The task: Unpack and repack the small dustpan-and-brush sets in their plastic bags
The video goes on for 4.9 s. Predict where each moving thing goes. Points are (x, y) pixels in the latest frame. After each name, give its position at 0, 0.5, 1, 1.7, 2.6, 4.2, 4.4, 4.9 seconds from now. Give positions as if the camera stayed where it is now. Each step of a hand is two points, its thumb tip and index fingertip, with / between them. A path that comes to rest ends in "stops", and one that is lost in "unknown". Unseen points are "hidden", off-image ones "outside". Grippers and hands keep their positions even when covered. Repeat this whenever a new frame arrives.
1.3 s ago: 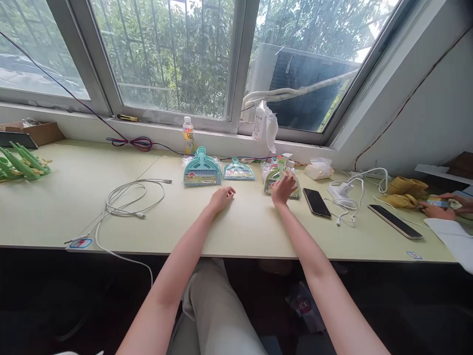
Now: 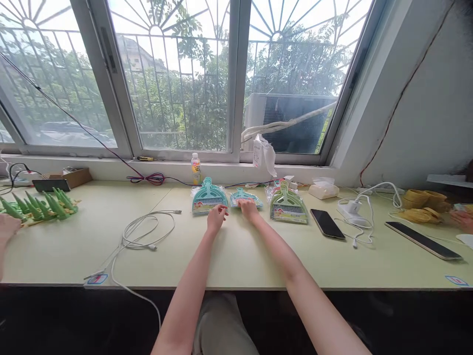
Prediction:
teal dustpan: (246, 199) (243, 205) (224, 197) (231, 203) (245, 199) (223, 199) (238, 204) (233, 206)
small teal brush: (245, 196) (241, 202) (222, 195) (230, 201) (244, 197) (225, 198) (243, 200) (247, 207)
clear plastic bag: (247, 200) (244, 206) (225, 199) (229, 201) (182, 203) (186, 216) stops
colorful paper label: (248, 204) (245, 211) (230, 203) (241, 208) (257, 202) (257, 229) stops
left hand: (225, 209)/(228, 210) (221, 198)/(235, 204) (216, 201)/(217, 197) (213, 200)/(218, 199) (177, 212)/(168, 215) (219, 202)/(217, 200) (235, 211)/(232, 211) (222, 200)/(224, 203)
right hand: (243, 204)/(238, 206) (235, 220)/(229, 224) (236, 212)/(235, 216) (243, 204)/(247, 203) (256, 200)/(259, 198) (245, 206)/(243, 198) (237, 209)/(236, 207) (241, 203)/(246, 204)

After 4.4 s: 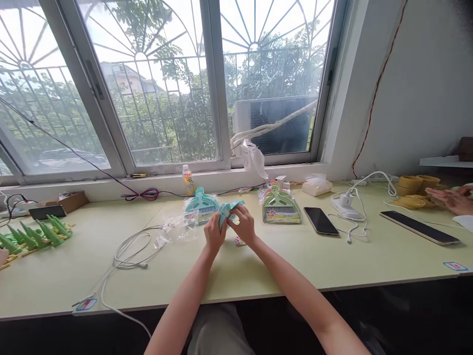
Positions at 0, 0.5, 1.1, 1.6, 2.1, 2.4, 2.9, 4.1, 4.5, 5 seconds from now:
teal dustpan: (225, 212) (221, 215) (235, 244) (235, 243) (234, 239) (235, 235) (235, 241) (219, 210) (217, 210) (226, 214)
small teal brush: (231, 208) (232, 215) (287, 259) (275, 244) (233, 237) (234, 233) (234, 239) (221, 211) (219, 211) (225, 212)
colorful paper label: (240, 241) (240, 241) hidden hidden hidden hidden hidden (241, 238) (236, 240) (232, 219)
left hand: (225, 219)/(221, 219) (210, 210)/(213, 213) (223, 222)/(222, 232) (222, 229)/(223, 233) (231, 222)/(229, 222) (230, 221)/(232, 221) (231, 223)/(226, 228) (215, 213)/(210, 206) (213, 212)/(208, 208) (223, 214)/(219, 213)
right hand: (226, 218)/(226, 215) (228, 211)/(233, 211) (272, 242)/(278, 243) (265, 228)/(269, 230) (232, 224)/(236, 225) (234, 211)/(236, 213) (231, 224)/(233, 224) (238, 231)/(235, 224) (236, 228)/(238, 227) (236, 213)/(241, 204)

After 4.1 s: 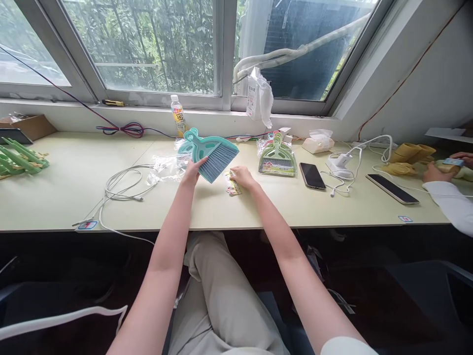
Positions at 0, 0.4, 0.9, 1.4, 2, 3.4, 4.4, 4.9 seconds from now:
teal dustpan: (213, 155) (210, 155) (220, 159) (226, 159) (224, 158) (234, 157) (216, 160) (221, 161)
small teal brush: (214, 156) (212, 156) (218, 157) (225, 157) (222, 156) (232, 155) (215, 159) (219, 159)
clear plastic bag: (167, 169) (167, 169) (167, 169) (167, 169) (167, 169) (190, 158) (182, 149) (191, 150)
colorful paper label: (233, 183) (229, 184) (227, 164) (234, 163) (229, 162) (241, 161) (227, 162) (230, 162)
left hand: (208, 157)/(202, 149) (206, 156)/(201, 151) (216, 159)/(212, 158) (227, 168)/(221, 160) (227, 168)/(220, 159) (199, 166)/(198, 168) (181, 157)/(181, 152) (196, 159)/(198, 154)
right hand: (230, 177)/(228, 171) (229, 174)/(230, 173) (231, 159)/(236, 151) (239, 158)/(247, 152) (233, 164)/(236, 160) (241, 162)/(245, 159) (227, 162)/(232, 158) (231, 164)/(235, 158)

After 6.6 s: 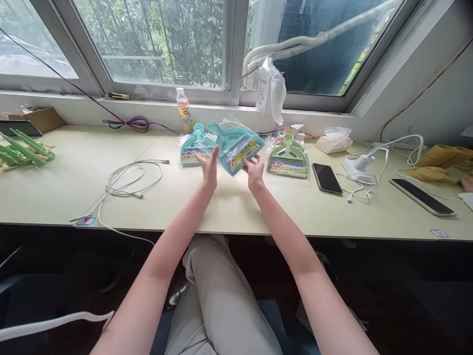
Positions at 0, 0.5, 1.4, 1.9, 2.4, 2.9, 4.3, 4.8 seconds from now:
teal dustpan: (237, 147) (230, 153) (231, 155) (222, 161) (220, 162) (219, 161) (242, 145) (236, 148)
small teal brush: (236, 145) (228, 150) (229, 151) (220, 156) (217, 156) (215, 157) (241, 141) (235, 146)
clear plastic bag: (236, 147) (230, 154) (231, 156) (223, 162) (221, 163) (219, 162) (243, 146) (237, 149)
colorful paper label: (243, 154) (237, 157) (239, 159) (232, 164) (231, 163) (230, 164) (245, 154) (240, 157)
right hand: (244, 157)/(251, 151) (234, 160)/(240, 154) (236, 161)/(241, 156) (228, 162)/(233, 155) (228, 165)/(233, 157) (228, 164)/(232, 157) (246, 157)/(254, 158) (242, 161)/(249, 160)

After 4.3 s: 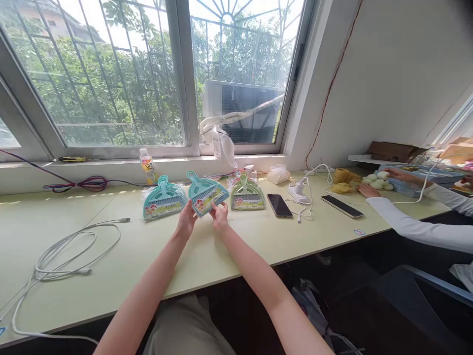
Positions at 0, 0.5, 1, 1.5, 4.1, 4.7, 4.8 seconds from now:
left hand: (198, 200)/(201, 201) (201, 208)/(194, 203) (201, 210)/(194, 204) (201, 210)/(193, 203) (199, 217)/(193, 199) (193, 207)/(195, 209) (192, 207)/(194, 208)

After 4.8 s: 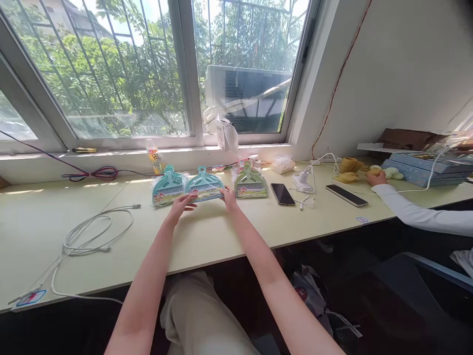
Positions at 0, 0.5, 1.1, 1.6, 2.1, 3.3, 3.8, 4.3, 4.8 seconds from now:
teal dustpan: (204, 185) (198, 187) (203, 190) (201, 188) (210, 183) (215, 178) stops
small teal brush: (203, 182) (197, 184) (203, 187) (200, 185) (209, 181) (214, 177) stops
clear plastic bag: (204, 186) (198, 188) (204, 191) (202, 188) (211, 183) (215, 179) stops
colorful paper label: (206, 193) (200, 195) (205, 197) (205, 196) (214, 185) (217, 182) stops
teal dustpan set in plastic bag: (169, 187) (169, 187) (169, 187) (169, 187) (169, 187) (169, 187) (170, 192) (186, 181) (190, 180)
left hand: (196, 194)/(198, 196) (189, 200)/(185, 194) (186, 197)/(186, 184) (196, 200)/(205, 194) (201, 191)/(210, 187) (152, 201)/(153, 193) (161, 199)/(155, 200) (182, 194)/(179, 188) (186, 191)/(182, 191)
right hand: (220, 190)/(220, 186) (215, 189)/(216, 186) (210, 196)/(214, 188) (214, 195)/(215, 189) (244, 180)/(242, 178) (202, 204)/(201, 209) (207, 198)/(204, 203) (192, 205)/(191, 205) (203, 189)/(204, 196)

